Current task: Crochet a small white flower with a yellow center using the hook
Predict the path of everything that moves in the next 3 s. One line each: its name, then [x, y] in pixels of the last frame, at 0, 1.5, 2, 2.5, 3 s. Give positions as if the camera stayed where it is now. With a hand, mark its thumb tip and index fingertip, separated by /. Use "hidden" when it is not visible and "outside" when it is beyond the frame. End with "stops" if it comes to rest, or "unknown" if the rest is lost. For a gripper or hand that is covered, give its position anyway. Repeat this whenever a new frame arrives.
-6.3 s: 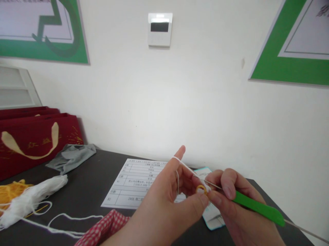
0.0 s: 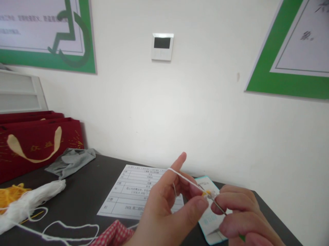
green-handled crochet hook: hidden hidden hidden [245, 239] [257, 235]
white and yellow crochet flower: [208, 195] [208, 206] [205, 216] [200, 209] [202, 224]
left hand: [204, 194]/[185, 155] [211, 213]/[178, 156] [208, 222]/[184, 165] [198, 209]/[197, 208] [205, 225]/[205, 186]

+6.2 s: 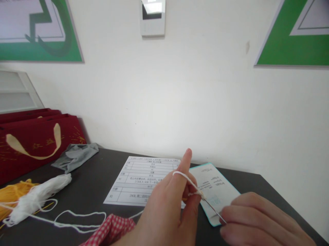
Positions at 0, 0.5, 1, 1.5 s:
green-handled crochet hook: hidden [250, 192] [266, 220] [239, 183]
white and yellow crochet flower: [198, 195] [196, 198] [203, 213] [209, 203]
left hand: [197, 192]/[200, 169] [203, 198]/[201, 179] [208, 216]/[209, 169] [214, 205]/[207, 164]

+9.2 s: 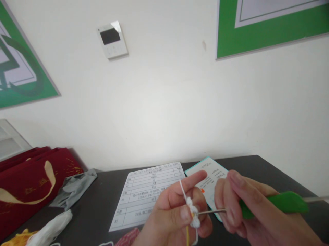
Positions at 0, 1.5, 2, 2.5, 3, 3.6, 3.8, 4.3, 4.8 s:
green-handled crochet hook: [270, 204] [260, 195] [250, 189] [241, 184] [269, 221] [265, 209] [236, 184] [228, 186] [241, 209]
white and yellow crochet flower: [193, 214] [186, 206] [190, 213] [187, 208] [188, 213] [184, 210] [185, 204] [189, 195] [206, 196]
left hand: [194, 212]/[204, 174] [189, 199]/[183, 162] [202, 212]/[206, 179] [199, 208]/[198, 172] [199, 211]/[205, 176] [195, 210]/[203, 174] [196, 203]/[204, 172] [196, 190]/[195, 167] [208, 192]/[196, 171]
right hand: [223, 171]/[235, 228] [223, 171]/[227, 222] unknown

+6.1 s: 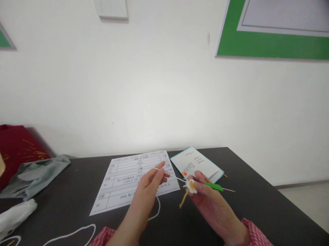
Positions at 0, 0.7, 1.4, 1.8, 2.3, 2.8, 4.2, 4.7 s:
green-handled crochet hook: [213, 187] [216, 195] [215, 190] [215, 191] [228, 187] [237, 181] hidden hidden
white and yellow crochet flower: [191, 185] [182, 196] [188, 207] [185, 205] [185, 219] [181, 204] hidden hidden
left hand: [166, 168]/[170, 171] [190, 196]/[182, 174] [199, 211]/[196, 195] [191, 209]/[183, 179] [192, 226]/[192, 219] [187, 209]/[186, 200] unknown
right hand: [194, 182]/[202, 187] [203, 178]/[199, 199] [204, 170]/[202, 190] [206, 171]/[201, 186] [217, 162]/[214, 174] [220, 166]/[217, 182] unknown

